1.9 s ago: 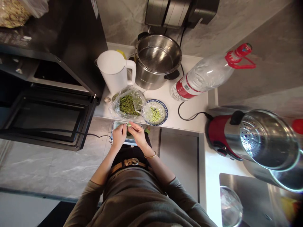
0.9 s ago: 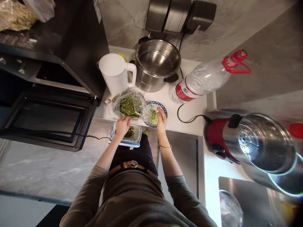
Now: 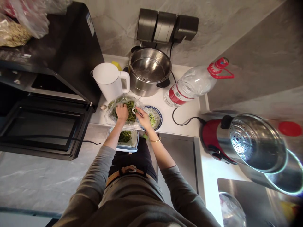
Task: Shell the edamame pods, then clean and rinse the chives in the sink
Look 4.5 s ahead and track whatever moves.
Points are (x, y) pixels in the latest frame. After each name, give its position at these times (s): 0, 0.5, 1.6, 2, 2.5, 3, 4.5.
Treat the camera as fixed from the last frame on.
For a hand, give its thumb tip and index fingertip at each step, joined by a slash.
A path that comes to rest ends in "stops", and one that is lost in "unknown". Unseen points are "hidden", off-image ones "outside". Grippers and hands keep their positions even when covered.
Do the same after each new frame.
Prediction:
green edamame pod: hidden (127, 128) (127, 134) (127, 135) (127, 134) (127, 137) (123, 139)
left hand: (126, 108)/(126, 107) (127, 130)/(127, 129) (127, 135)/(128, 141) (127, 136)/(128, 140) (124, 136)/(127, 140) (125, 139)/(128, 140) (124, 140)/(122, 142)
right hand: (135, 113)/(134, 108) (128, 126)/(126, 126) (129, 131)/(126, 132) (129, 132)/(127, 134) (131, 135)/(129, 133) (128, 138)/(128, 135) (148, 125)/(148, 122)

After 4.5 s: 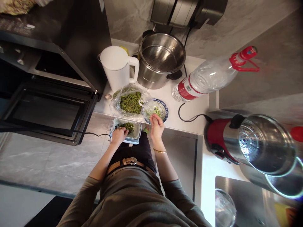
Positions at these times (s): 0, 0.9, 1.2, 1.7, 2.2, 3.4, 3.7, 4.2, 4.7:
green edamame pod: hidden hidden (136, 116) (136, 119) (136, 120) (135, 122) (133, 125) (129, 126) (123, 129)
left hand: (127, 131)/(126, 133) (134, 110)/(136, 111) (134, 119)/(135, 120) (134, 121)/(136, 120) (135, 122)/(136, 121) (134, 126)/(136, 126) (131, 127)/(133, 128) (128, 125)/(130, 125) (125, 129)/(127, 128)
right hand: (154, 117)/(154, 115) (146, 117)/(145, 115) (138, 115)/(137, 117) (139, 117)/(139, 119) (138, 118)/(140, 123) (135, 121)/(137, 121) (132, 124)/(138, 125) (131, 123)/(132, 123) (138, 124)/(139, 119)

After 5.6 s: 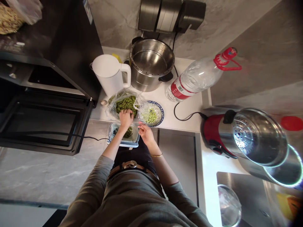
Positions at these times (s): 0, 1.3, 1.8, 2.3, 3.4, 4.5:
green edamame pod: hidden (133, 126) (128, 132) (129, 129) (127, 129) (124, 130)
left hand: (131, 114)/(132, 113) (133, 130)/(134, 135) (119, 126)/(121, 129) (129, 131)/(130, 135) (126, 131)/(125, 135) (120, 128)/(124, 130)
right hand: (141, 124)/(140, 123) (134, 124)/(132, 124) (128, 130)/(129, 134) (130, 126)/(132, 133) (127, 131)/(125, 129) (128, 131)/(129, 132)

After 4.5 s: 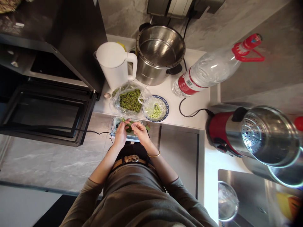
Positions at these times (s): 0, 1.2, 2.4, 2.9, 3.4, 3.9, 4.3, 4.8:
left hand: (124, 122)/(128, 124) (134, 128)/(135, 129) (132, 126)/(133, 128) (134, 125)/(134, 130) (133, 125)/(132, 130) (131, 128)/(131, 130) (131, 127)/(131, 130) (129, 130)/(128, 131)
right hand: (132, 125)/(132, 126) (135, 124)/(135, 127) (134, 124)/(134, 130) (134, 125)/(131, 126) (133, 125)/(132, 124) (133, 128)/(130, 124) (135, 125)/(133, 122) (163, 107)/(161, 105)

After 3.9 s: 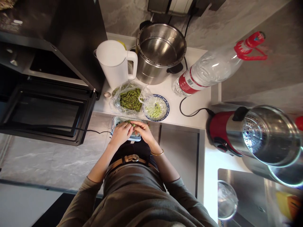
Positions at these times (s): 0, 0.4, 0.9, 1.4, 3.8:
small clear zip bag: hidden hidden hidden outside (236, 206)
left hand: (132, 127)/(131, 129) (132, 127)/(131, 129) (130, 129)/(128, 130) (199, 155)/(200, 156) (228, 197)/(218, 189)
right hand: (134, 128)/(130, 123) (135, 125)/(133, 122) (163, 106)/(161, 104) (221, 159)/(217, 157) (228, 199)/(224, 196)

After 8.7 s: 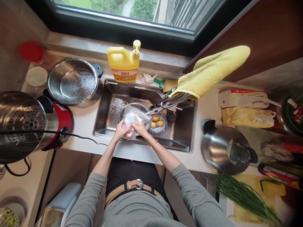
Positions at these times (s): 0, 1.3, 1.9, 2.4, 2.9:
small clear zip bag: (134, 119) (129, 122) (117, 124) (114, 133) (112, 148)
left hand: (131, 126)/(129, 123) (128, 126)/(122, 117) (124, 124)/(122, 127) (115, 129)/(112, 134) (113, 146)/(109, 152)
right hand: (131, 123)/(135, 128) (134, 121)/(131, 119) (151, 116)/(151, 113) (184, 101)/(186, 104) unknown

